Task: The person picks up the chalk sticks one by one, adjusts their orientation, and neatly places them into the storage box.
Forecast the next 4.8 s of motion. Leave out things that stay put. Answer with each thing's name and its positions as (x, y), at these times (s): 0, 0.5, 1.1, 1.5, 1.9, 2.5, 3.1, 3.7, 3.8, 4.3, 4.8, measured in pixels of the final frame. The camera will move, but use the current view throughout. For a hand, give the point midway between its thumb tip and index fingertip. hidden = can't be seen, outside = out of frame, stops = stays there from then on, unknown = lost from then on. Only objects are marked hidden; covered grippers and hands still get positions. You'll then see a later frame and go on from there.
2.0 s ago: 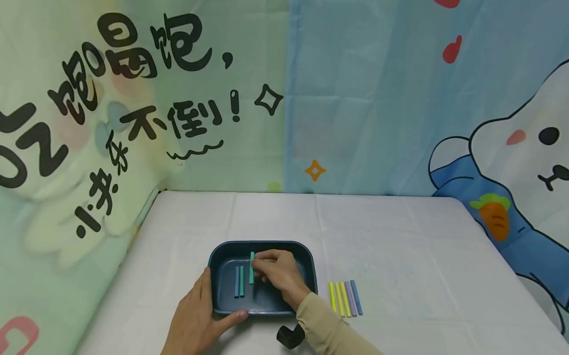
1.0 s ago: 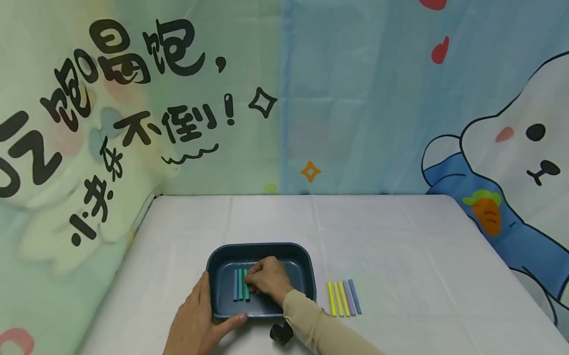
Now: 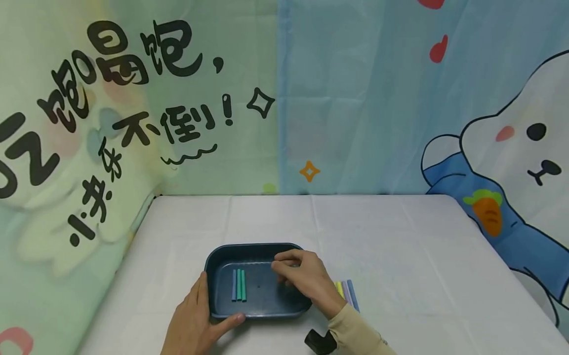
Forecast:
blue chalk stick: (353, 295) (353, 295) (353, 295) (353, 295) (353, 295) (354, 298) (353, 291) (342, 279) (340, 278) (325, 273) (311, 271)
right hand: (292, 255) (320, 254) (348, 253) (363, 263) (368, 270) (366, 280) (363, 273) (356, 262) (354, 260) (340, 255) (328, 252)

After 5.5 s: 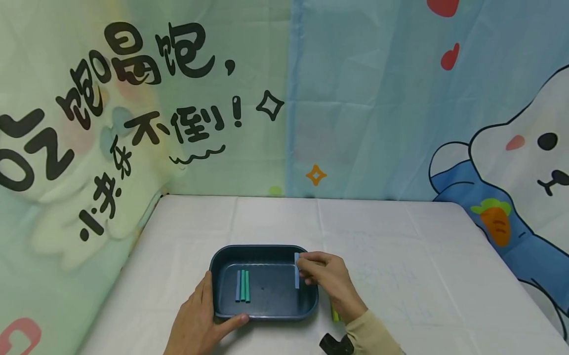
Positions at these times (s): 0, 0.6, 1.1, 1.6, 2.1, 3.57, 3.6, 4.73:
blue chalk stick: (297, 270) (277, 271) (266, 275) (257, 277) (253, 281) stops
right hand: (315, 252) (297, 254) (287, 257) (279, 262) (273, 267) (281, 263) (282, 262) (321, 256)

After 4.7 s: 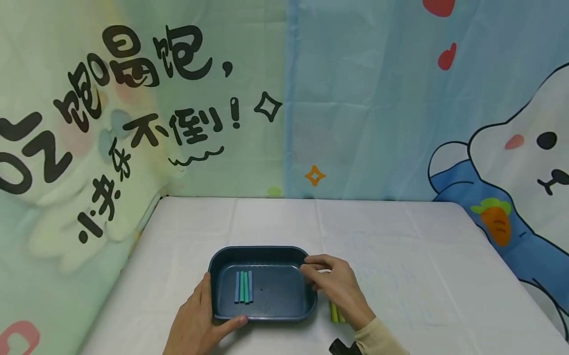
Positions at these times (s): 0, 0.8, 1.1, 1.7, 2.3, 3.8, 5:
purple chalk stick: (351, 305) (351, 305) (351, 305) (351, 305) (351, 304) (346, 293) (302, 263)
right hand: (319, 257) (357, 269) (365, 278) (364, 288) (362, 289) (360, 277) (321, 249)

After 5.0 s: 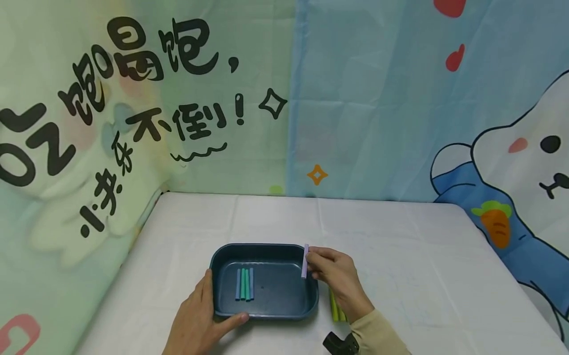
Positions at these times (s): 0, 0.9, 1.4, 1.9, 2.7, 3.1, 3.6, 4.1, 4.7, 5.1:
purple chalk stick: (305, 261) (282, 265) (277, 267) (272, 267) (266, 269) (262, 274) (260, 282) stops
right hand: (324, 248) (302, 251) (297, 253) (293, 253) (287, 256) (283, 259) (282, 268) stops

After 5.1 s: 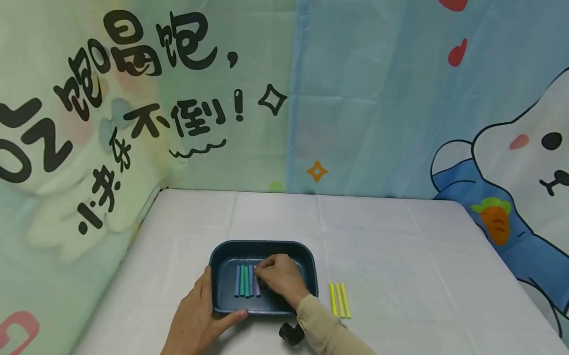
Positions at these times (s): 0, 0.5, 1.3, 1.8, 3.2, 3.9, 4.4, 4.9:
right hand: (278, 264) (286, 259) (316, 253) (339, 254) (361, 287) (359, 286) (359, 284) (359, 275)

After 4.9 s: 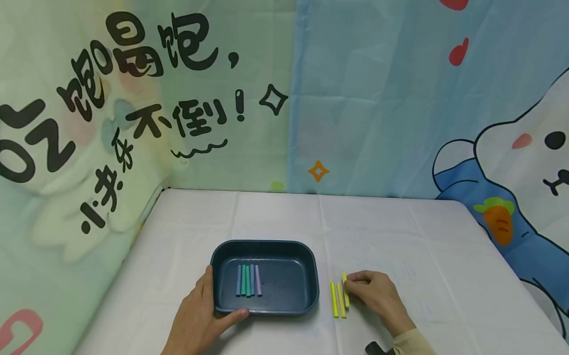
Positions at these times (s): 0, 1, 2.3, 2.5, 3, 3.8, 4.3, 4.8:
yellow chalk stick: (346, 290) (330, 277) (300, 266) (294, 264) (277, 266) (264, 273) (264, 278) (264, 279)
right hand: (360, 275) (345, 262) (317, 251) (312, 250) (297, 252) (287, 262) (285, 266) (286, 266)

